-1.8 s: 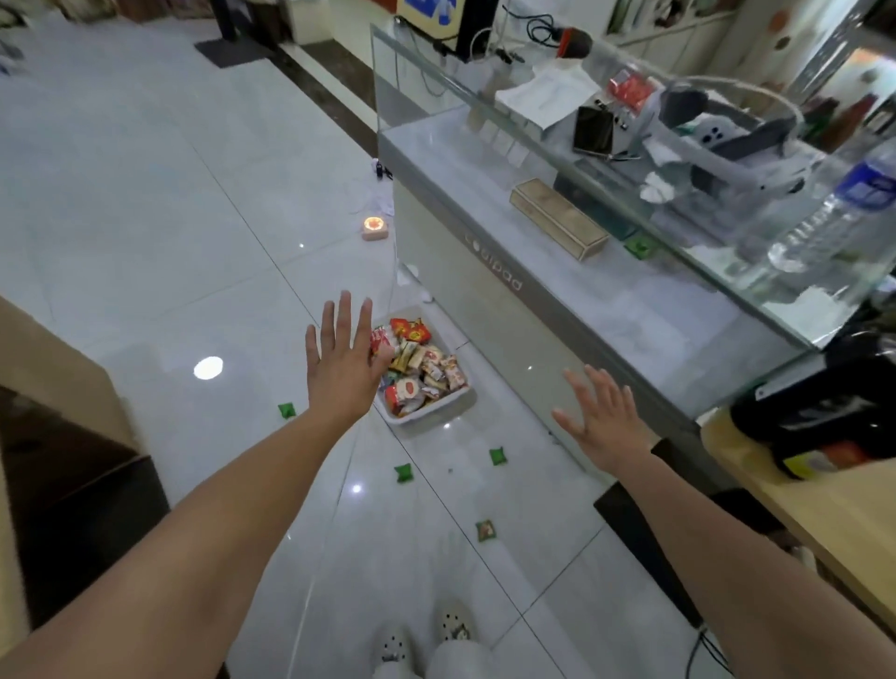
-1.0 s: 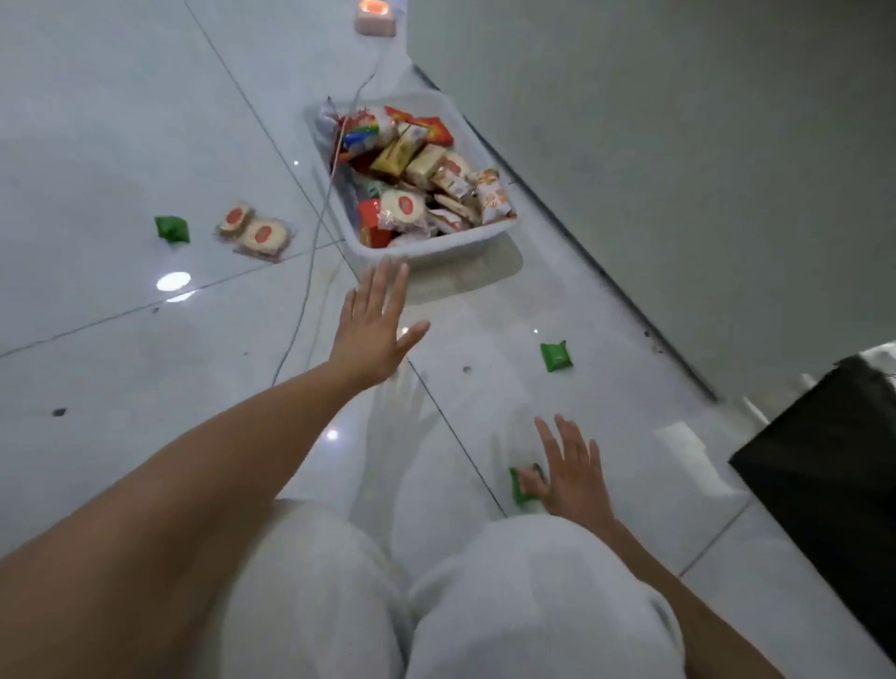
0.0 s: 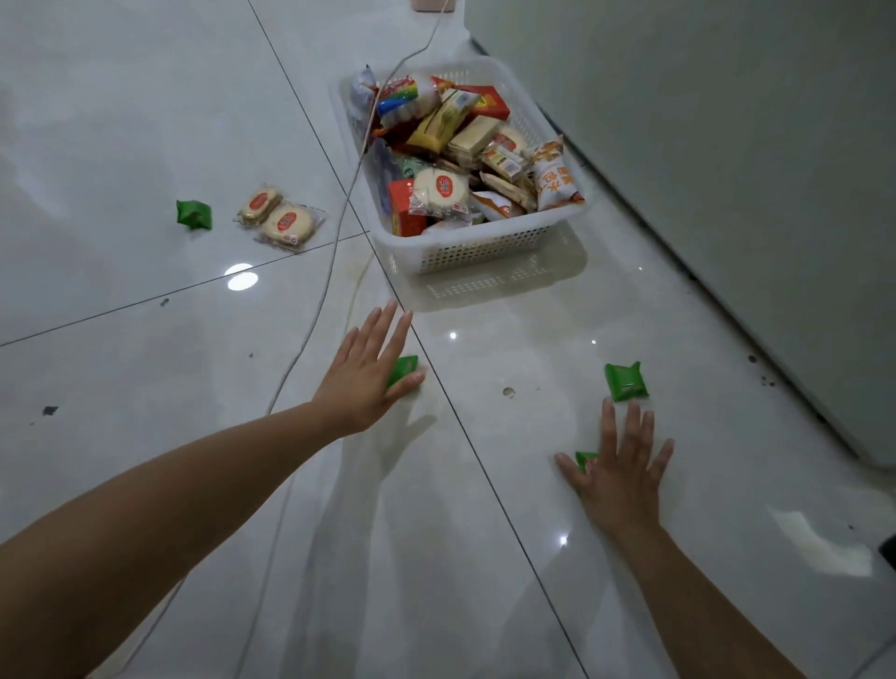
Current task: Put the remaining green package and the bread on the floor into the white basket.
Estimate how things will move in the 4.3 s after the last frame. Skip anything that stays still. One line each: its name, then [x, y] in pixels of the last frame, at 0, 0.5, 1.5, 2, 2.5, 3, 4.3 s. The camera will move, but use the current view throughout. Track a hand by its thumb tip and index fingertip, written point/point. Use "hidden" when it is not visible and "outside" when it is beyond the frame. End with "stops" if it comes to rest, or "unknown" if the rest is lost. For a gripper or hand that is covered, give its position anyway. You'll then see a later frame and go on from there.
small green snack packet: [624, 379] [624, 379] [449, 372] [453, 395] hidden hidden hidden
small green snack packet: [403, 370] [403, 370] [397, 373] [416, 396] [424, 410] [478, 193] [468, 114]
left hand: [422, 374]/[406, 312] [388, 375]/[372, 316] [344, 378]/[330, 319] [347, 379]/[333, 320] [353, 389]/[348, 323] [304, 106]/[282, 13] [268, 226]/[289, 162]
right hand: [558, 450]/[607, 406] [550, 399]/[603, 357] [363, 416]/[375, 352] [396, 413]/[414, 398] [410, 442]/[428, 427] [470, 210]/[490, 186] [443, 105]/[468, 106]

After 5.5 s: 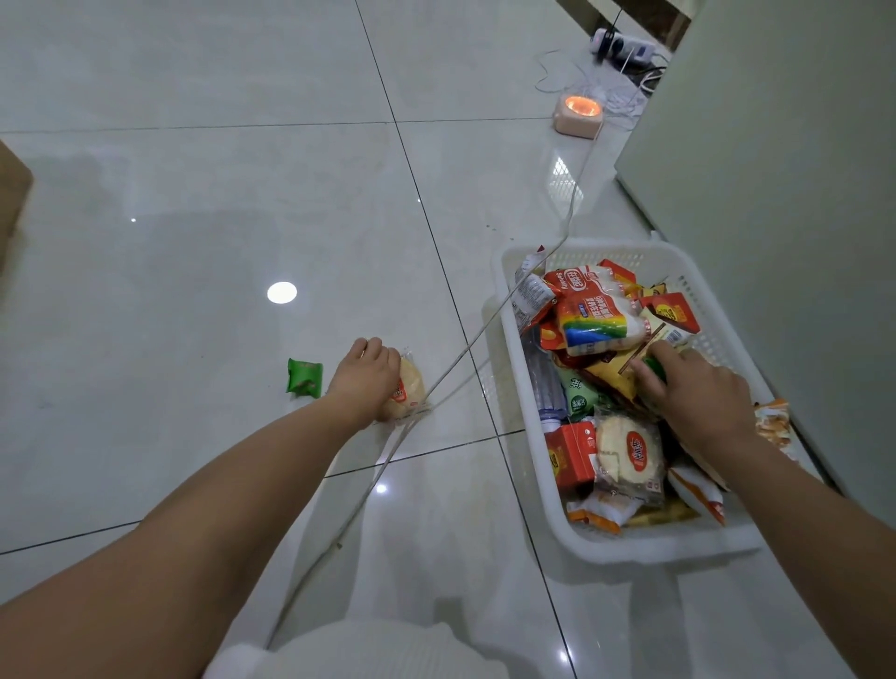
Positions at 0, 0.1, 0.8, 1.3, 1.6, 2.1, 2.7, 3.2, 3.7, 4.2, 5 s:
small green snack packet: [652, 368] [656, 366] [726, 382] [686, 397] [664, 379] hidden hidden hidden [682, 369] stops
small green snack packet: [304, 377] [304, 377] [304, 377] [304, 377] [304, 377] [304, 377] [304, 377] [316, 377] [390, 326] [608, 386] [548, 383]
large wrapped round bread with red label: [402, 388] [401, 381] [620, 316] [592, 414] stops
small wrapped bread with red label: [369, 365] [369, 365] [369, 365] [369, 365] [369, 365] [369, 365] [369, 365] [366, 391] [430, 316] [732, 382] [708, 372]
left hand: [368, 392]/[382, 356] [379, 393]/[380, 349] [618, 359]/[601, 267] [581, 433]/[617, 357] [556, 398]/[581, 329] [387, 314]/[367, 252] [321, 397]/[312, 336] [326, 388]/[311, 352] [403, 329]/[376, 310] [616, 399]/[604, 351] [566, 399]/[575, 316]
right hand: [634, 363]/[656, 354] [636, 361]/[658, 352] [710, 375]/[742, 375] [669, 399]/[693, 389] [652, 387]/[666, 358] [553, 284]/[566, 222] [352, 390]/[358, 337] [387, 404]/[384, 382] [440, 318]/[445, 304] [722, 400]/[771, 381] [725, 397]/[722, 375]

